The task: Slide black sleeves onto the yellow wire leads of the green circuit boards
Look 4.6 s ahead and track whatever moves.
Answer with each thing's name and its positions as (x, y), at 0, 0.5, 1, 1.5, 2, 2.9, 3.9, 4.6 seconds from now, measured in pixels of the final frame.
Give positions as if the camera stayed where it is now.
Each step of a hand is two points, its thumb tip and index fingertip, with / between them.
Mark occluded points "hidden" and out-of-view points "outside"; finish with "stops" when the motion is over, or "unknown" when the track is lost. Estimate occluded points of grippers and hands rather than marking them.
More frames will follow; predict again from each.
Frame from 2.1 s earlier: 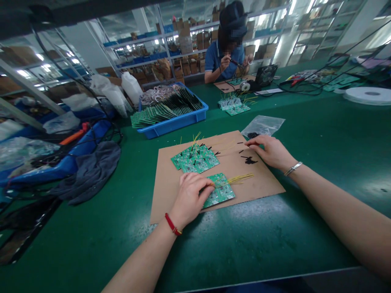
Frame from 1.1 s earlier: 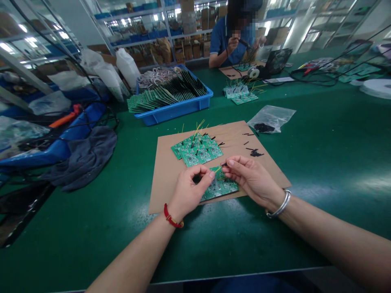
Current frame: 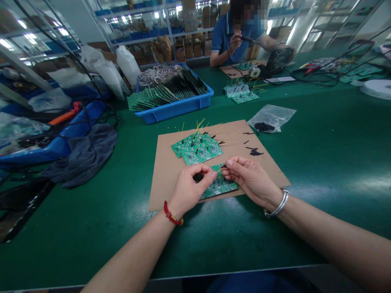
short black sleeve: (224, 166) (223, 167) (220, 171) (205, 179) (205, 179) (205, 179) hidden hidden
left hand: (216, 173)/(214, 179) (216, 172)/(214, 179) (218, 174)/(215, 179) (213, 184)/(212, 167) (205, 182)/(209, 178) (178, 151)/(176, 148) (236, 176)/(236, 176) (236, 168)/(235, 173)
right hand: (225, 161)/(227, 166) (225, 161)/(227, 167) (221, 166)/(224, 170) (207, 172)/(201, 172) (207, 161)/(206, 165) (255, 132)/(255, 135) (247, 130)/(245, 132) (250, 128)/(248, 128)

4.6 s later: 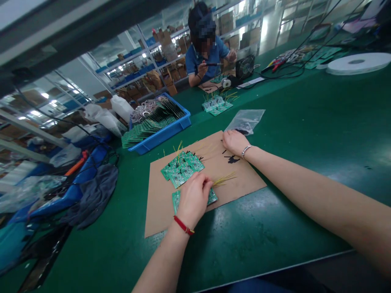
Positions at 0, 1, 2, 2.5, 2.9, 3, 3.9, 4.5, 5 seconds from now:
short black sleeve: hidden (207, 168) (217, 163) (212, 171) (212, 171) stops
right hand: (224, 138)/(225, 138) (209, 167)/(204, 169) (216, 162)/(216, 164) (212, 168)/(214, 170) (212, 168)/(214, 172) (212, 168)/(214, 172) stops

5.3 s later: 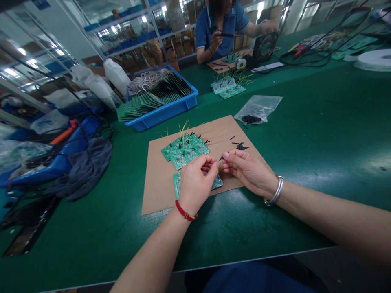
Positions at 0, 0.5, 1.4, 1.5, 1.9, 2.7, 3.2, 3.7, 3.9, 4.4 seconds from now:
short black sleeve: (221, 159) (208, 174) (203, 175) (203, 175) (203, 175) hidden hidden hidden hidden hidden
left hand: (219, 163)/(219, 166) (197, 159)/(199, 150) (191, 162)/(196, 163) (183, 156)/(186, 154) (273, 226)/(273, 221) (222, 170)/(227, 168) (230, 178)/(236, 178) (225, 177)/(236, 177) stops
right hand: (223, 154)/(226, 160) (209, 174)/(208, 172) (233, 136)/(226, 139) (235, 137)/(229, 137) (224, 169)/(220, 167) (239, 140)/(239, 143) (234, 136)/(234, 139) (235, 142)/(235, 144) (236, 138)/(234, 142) (227, 160)/(233, 159)

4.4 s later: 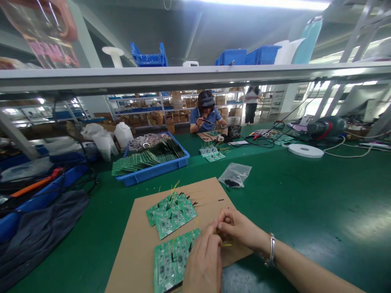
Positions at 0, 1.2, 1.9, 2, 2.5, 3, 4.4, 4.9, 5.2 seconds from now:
short black sleeve: hidden (217, 225) (218, 225) (218, 224) (219, 224) (219, 228) (210, 237) (212, 235) hidden
left hand: (215, 248)/(223, 248) (212, 233)/(213, 246) (215, 237)/(218, 244) (214, 237)/(218, 243) (214, 237)/(218, 244) (214, 239)/(217, 247) (208, 242)/(214, 237) (208, 240)/(214, 241) (209, 239)/(214, 242)
right hand: (214, 228)/(220, 227) (218, 219)/(219, 222) (219, 218)/(222, 224) (219, 218)/(222, 224) (219, 217)/(223, 224) (217, 219)/(223, 227) (211, 238)/(214, 240) (215, 229)/(212, 235) (215, 230)/(213, 236)

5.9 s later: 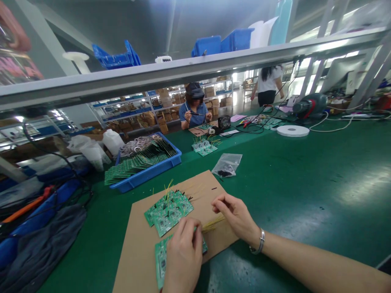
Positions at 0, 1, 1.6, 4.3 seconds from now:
green circuit board with yellow leads: (180, 253) (181, 248) (177, 243) (174, 208)
green circuit board with sleeved leads: (173, 216) (173, 216) (173, 216) (172, 205)
short black sleeve: hidden (187, 237) (183, 230) hidden
short black sleeve: hidden (201, 230) (195, 221) hidden
left hand: (198, 227)/(204, 230) (173, 273)/(175, 235) (171, 268)/(172, 233) (166, 221)/(157, 214)
right hand: (215, 202)/(213, 208) (213, 194)/(212, 198) (213, 194)/(212, 198) (206, 239)/(206, 247)

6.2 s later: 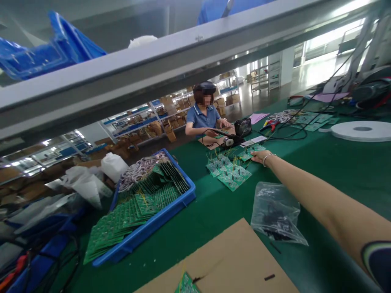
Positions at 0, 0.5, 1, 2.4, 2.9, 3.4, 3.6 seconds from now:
green circuit board with sleeved leads: (186, 286) outside outside (252, 157) (258, 163) stops
right hand: (250, 151)/(251, 152) (277, 161)/(280, 163) outside/(366, 281) (261, 155)/(261, 156) (308, 279)/(299, 275) outside outside

